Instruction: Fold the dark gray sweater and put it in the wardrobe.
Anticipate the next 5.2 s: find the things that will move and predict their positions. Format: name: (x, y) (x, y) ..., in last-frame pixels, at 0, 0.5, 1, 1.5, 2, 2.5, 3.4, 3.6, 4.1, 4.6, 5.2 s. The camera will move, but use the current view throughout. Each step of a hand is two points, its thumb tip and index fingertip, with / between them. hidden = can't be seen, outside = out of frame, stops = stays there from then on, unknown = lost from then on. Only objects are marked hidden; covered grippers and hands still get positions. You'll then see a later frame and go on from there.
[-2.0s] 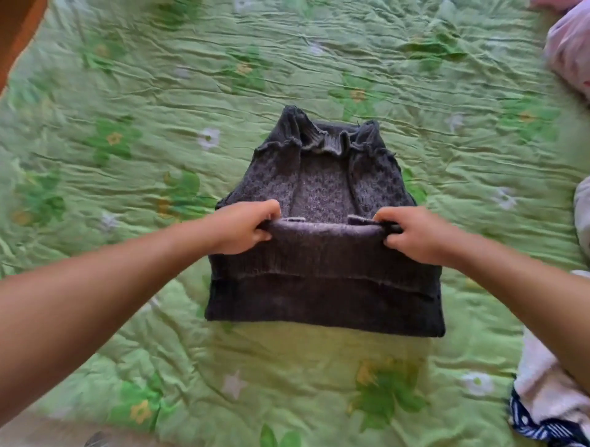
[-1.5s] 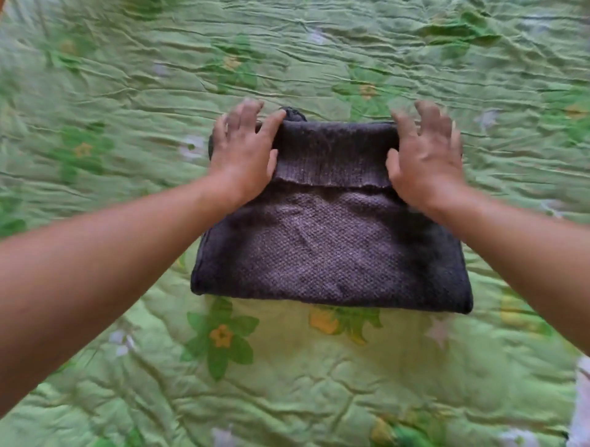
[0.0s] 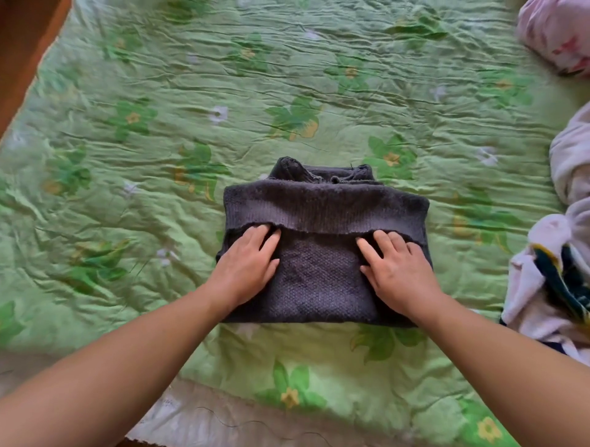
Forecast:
dark gray knit sweater: (323, 249) (325, 236) (325, 235) (320, 226) (331, 239) (386, 235) (389, 237) (372, 240) (344, 228) (342, 231) (361, 239)
left hand: (277, 258)/(274, 229) (285, 185)/(272, 152) (289, 238)/(272, 201) (258, 292)/(234, 278) (274, 295)/(258, 269) (432, 330)/(424, 282) (374, 295)/(344, 243) (326, 281)/(323, 229) (318, 256)/(300, 214) (295, 247)/(252, 220) (289, 233)/(275, 212)
right hand: (364, 266)/(365, 239) (346, 195)/(356, 160) (332, 233)/(337, 200) (250, 234)/(225, 226) (284, 224)/(267, 217) (431, 236)/(408, 223) (357, 193)/(367, 171) (377, 190)/(392, 182) (357, 203)/(363, 172) (375, 195)/(412, 172) (446, 230)/(425, 215)

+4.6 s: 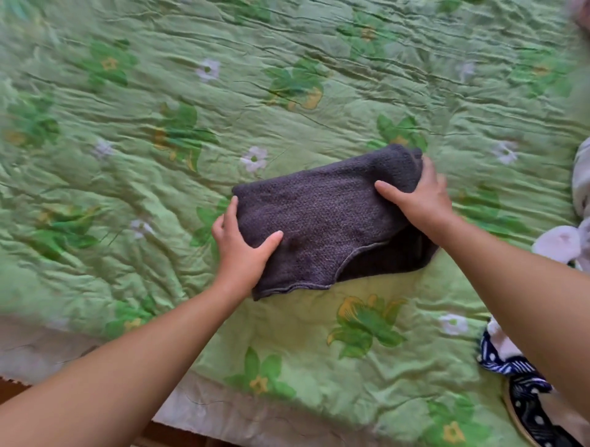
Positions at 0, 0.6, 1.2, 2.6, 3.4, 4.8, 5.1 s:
dark gray knit sweater: (334, 221) (351, 240) hidden hidden hidden hidden hidden
left hand: (280, 234)/(236, 199) (267, 228)/(257, 198) unknown
right hand: (375, 186)/(420, 162) (447, 242)/(427, 218) unknown

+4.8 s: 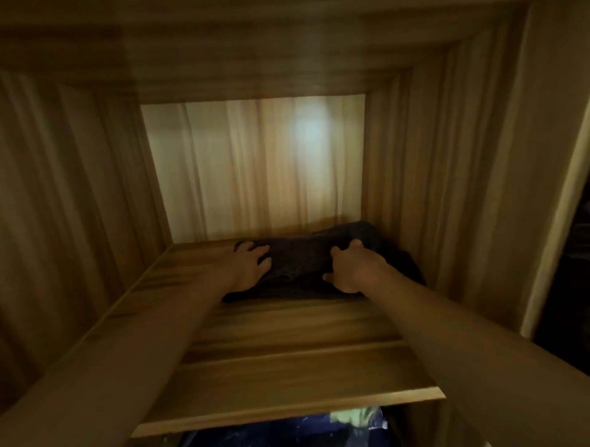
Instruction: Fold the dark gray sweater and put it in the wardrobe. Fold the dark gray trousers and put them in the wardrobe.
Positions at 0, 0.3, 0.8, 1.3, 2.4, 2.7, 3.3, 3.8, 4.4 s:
dark gray knit sweater: (312, 265) (314, 247) (311, 236) (314, 239) (314, 239) (314, 239) hidden hidden hidden
left hand: (269, 257)/(266, 243) (274, 243)/(272, 233) (272, 234)/(268, 225) (273, 277)/(261, 251) outside outside outside outside outside
right hand: (323, 274)/(336, 247) (325, 254)/(336, 231) (329, 249)/(332, 227) (342, 272)/(340, 260) outside outside unknown

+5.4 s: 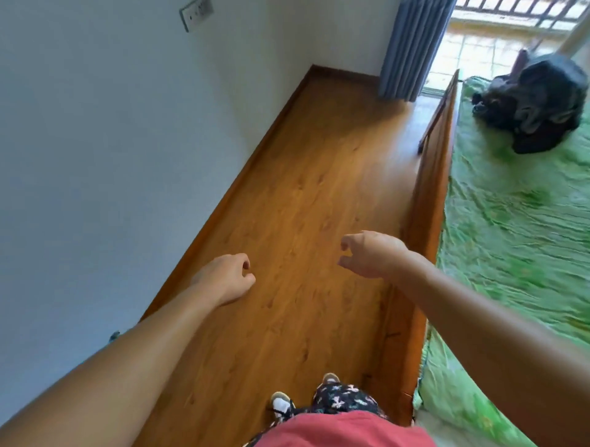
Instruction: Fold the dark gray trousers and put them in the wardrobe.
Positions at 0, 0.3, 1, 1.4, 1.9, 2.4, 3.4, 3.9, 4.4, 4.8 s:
dark gray trousers: (553, 83) (553, 83) (553, 83) (553, 83) (553, 83) (548, 82) outside outside outside outside
left hand: (255, 270)/(251, 262) (310, 196)/(309, 191) (419, 66)/(417, 66) (454, 26)/(454, 27) (521, 21)/(521, 24) (559, 35)/(567, 37) outside outside outside outside
right hand: (335, 258)/(342, 247) (377, 203)/(384, 203) (464, 80)/(473, 86) (492, 35)/(498, 44) (548, 40)/(554, 51) (581, 50)/(584, 62) outside unknown

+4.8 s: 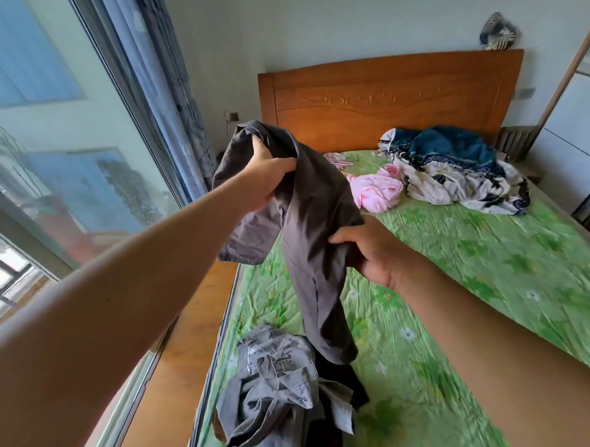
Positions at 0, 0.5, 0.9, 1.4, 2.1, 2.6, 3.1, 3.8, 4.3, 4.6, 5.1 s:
dark gray trousers: (309, 221) (364, 271) (349, 268) (367, 287) (457, 340) outside outside outside outside outside outside
left hand: (306, 165)/(264, 135) (319, 234)/(329, 248) (327, 219)/(334, 217) (345, 251)/(363, 220) (469, 285)/(509, 294) outside outside outside outside outside outside
right hand: (329, 242)/(318, 229) (364, 165)/(353, 166) (393, 222)/(367, 238) (407, 224)/(389, 230) (496, 344)/(505, 279) outside outside outside outside outside outside

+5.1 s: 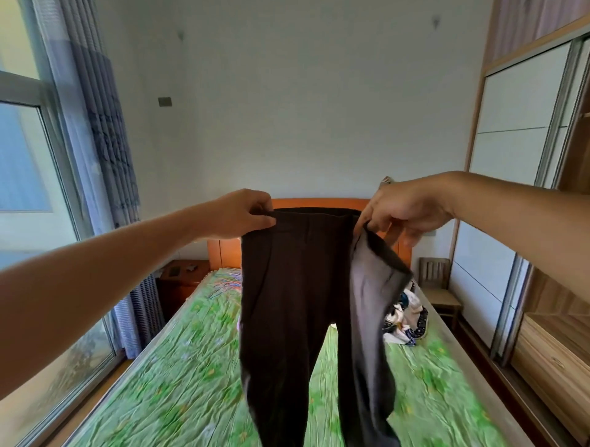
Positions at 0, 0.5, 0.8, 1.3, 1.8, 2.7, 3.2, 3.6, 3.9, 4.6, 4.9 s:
dark gray trousers: (318, 309) (320, 312) (325, 321) (327, 321) (315, 331) (301, 296) (295, 304) (292, 298) (282, 287) (279, 292) (304, 295)
left hand: (274, 221)/(269, 224) (275, 222)/(278, 231) (295, 223)/(282, 240) (279, 233)/(283, 246) (258, 239)/(272, 248) (238, 188)/(253, 192) (288, 202)/(281, 190) (280, 184)/(273, 179) (267, 162)/(262, 153) (271, 174)/(264, 163) (232, 205)/(236, 184)
right hand: (381, 230)/(355, 243) (332, 218)/(339, 216) (330, 216)/(343, 222) (333, 216)/(346, 223) (333, 253)/(333, 242) (323, 215)/(322, 199) (309, 202)/(308, 183) (339, 303)/(333, 295) (352, 285)/(338, 297) (312, 200)/(322, 176) (324, 176)/(320, 165)

